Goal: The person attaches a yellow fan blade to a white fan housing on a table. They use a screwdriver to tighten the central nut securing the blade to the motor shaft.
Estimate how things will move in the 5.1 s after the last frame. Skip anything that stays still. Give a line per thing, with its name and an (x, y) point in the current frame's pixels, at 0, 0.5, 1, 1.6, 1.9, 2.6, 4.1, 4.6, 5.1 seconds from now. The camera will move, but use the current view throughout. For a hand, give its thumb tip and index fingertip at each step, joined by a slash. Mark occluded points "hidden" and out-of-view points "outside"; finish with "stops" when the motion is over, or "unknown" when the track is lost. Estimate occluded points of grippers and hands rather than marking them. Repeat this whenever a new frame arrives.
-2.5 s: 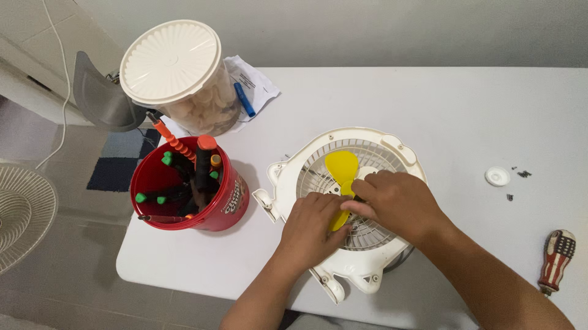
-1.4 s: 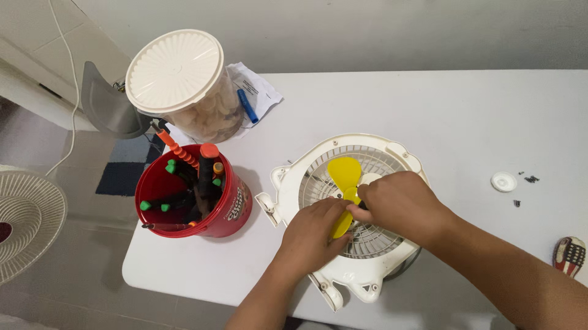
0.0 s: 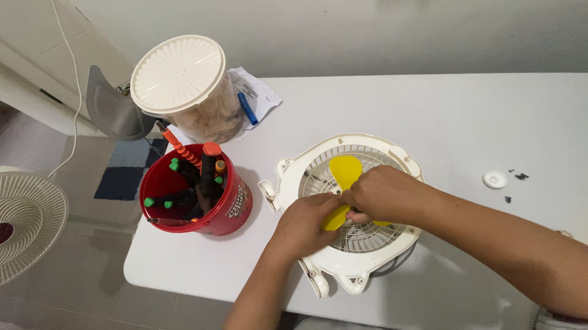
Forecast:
left hand: (338, 234)/(348, 200) (333, 236)/(346, 205) (331, 237)/(344, 206) (342, 236)/(343, 207) (343, 232)/(345, 205) (343, 232)/(347, 205) (329, 231)/(344, 226) (334, 229)/(343, 222) (334, 228)/(346, 216)
right hand: (353, 221)/(355, 206) (365, 226)/(360, 207) (372, 212)/(361, 206) (345, 223)/(337, 199) (349, 214)/(359, 194) (356, 217)/(346, 199) (353, 214)/(341, 195) (352, 214)/(344, 195) (349, 221)/(350, 199)

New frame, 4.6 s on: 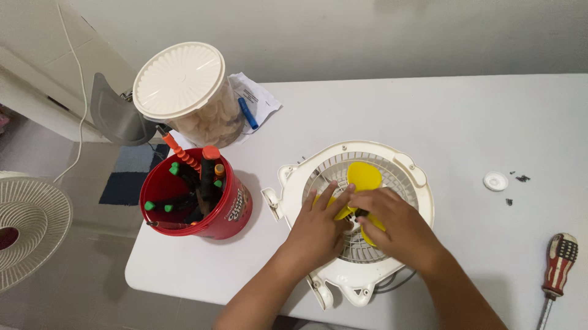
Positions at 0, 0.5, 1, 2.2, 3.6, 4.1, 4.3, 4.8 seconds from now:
right hand: (359, 222)/(351, 203) (357, 229)/(357, 206) (354, 234)/(356, 209) (366, 223)/(358, 200) (358, 226)/(358, 209) stops

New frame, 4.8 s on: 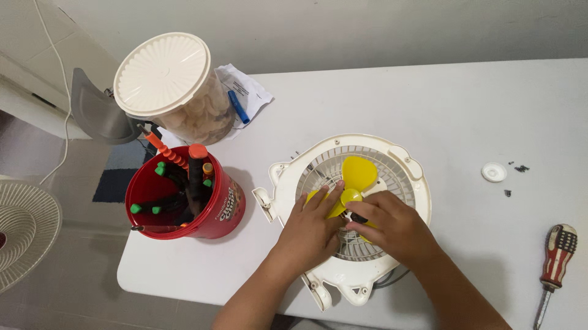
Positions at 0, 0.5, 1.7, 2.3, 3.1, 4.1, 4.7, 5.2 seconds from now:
right hand: (352, 230)/(350, 205) (352, 222)/(348, 201) (357, 223)/(349, 203) (355, 223)/(351, 207) (357, 221)/(352, 199) stops

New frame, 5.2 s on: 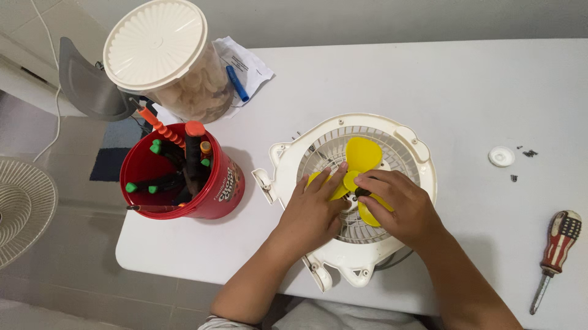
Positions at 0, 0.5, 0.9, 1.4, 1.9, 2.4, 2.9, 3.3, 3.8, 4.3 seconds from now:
small black screwdriver: (361, 192) (432, 171) (487, 178) (470, 199) stops
American flag pattern screwdriver: (555, 255) (555, 255) (555, 255) (558, 234) (566, 230) (466, 165) (408, 191) (399, 195) (403, 194) (398, 195)
left hand: (338, 221)/(347, 207) (338, 219)/(347, 206) (341, 214)/(350, 201) (336, 218)/(360, 195) (337, 219)/(356, 197) (342, 220)/(348, 187) (344, 222)/(343, 194) stops
right hand: (361, 201)/(360, 181) (417, 178)/(448, 160) (464, 189)/(477, 190) (529, 222)/(586, 212) (572, 203)/(575, 210) (425, 177)/(436, 162) (381, 198)/(393, 184) (370, 203)/(381, 188) (374, 200)/(386, 183) (371, 201)/(381, 184)

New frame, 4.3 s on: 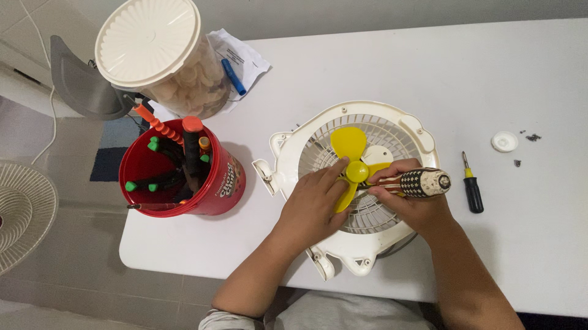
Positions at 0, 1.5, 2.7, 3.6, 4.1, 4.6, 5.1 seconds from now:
American flag pattern screwdriver: (402, 184) (399, 186) (375, 173) (504, 154) (550, 231) (558, 225) (561, 233)
left hand: (347, 213)/(345, 185) (340, 205)/(341, 186) (339, 210)/(354, 196) (341, 210)/(351, 197) (344, 206)/(342, 170) (355, 204)/(342, 138) (356, 213)/(359, 136)
right hand: (375, 192)/(384, 175) (372, 195)/(382, 180) (366, 191)/(379, 148) (486, 168)/(559, 119) (527, 229)/(582, 208) (528, 219)/outside (427, 204)/(444, 169)

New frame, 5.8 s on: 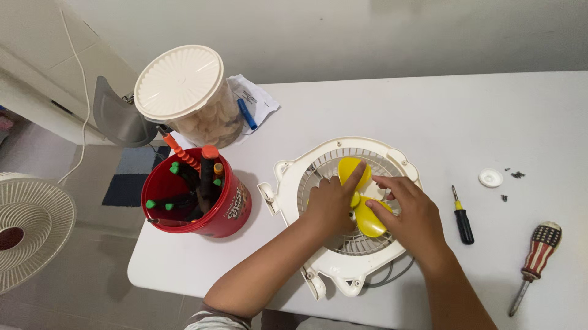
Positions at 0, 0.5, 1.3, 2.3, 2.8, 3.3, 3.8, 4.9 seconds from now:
yellow fan blade: (352, 199) (353, 198) (352, 197) (349, 199) (350, 202) (348, 197) (350, 197) (344, 212)
left hand: (352, 227)/(362, 160) (362, 227)/(363, 162) (358, 226)/(355, 168) (353, 234)/(356, 169) (354, 235)/(360, 174) (353, 231)/(356, 168) (350, 227)/(352, 162) outside/(388, 289)
right hand: (369, 205)/(374, 178) (368, 206)/(373, 183) (372, 207)/(375, 184) (411, 195)/(396, 171) (411, 200)/(396, 173) (410, 199)/(395, 173) (411, 195)/(396, 171) (375, 222)/(369, 203)

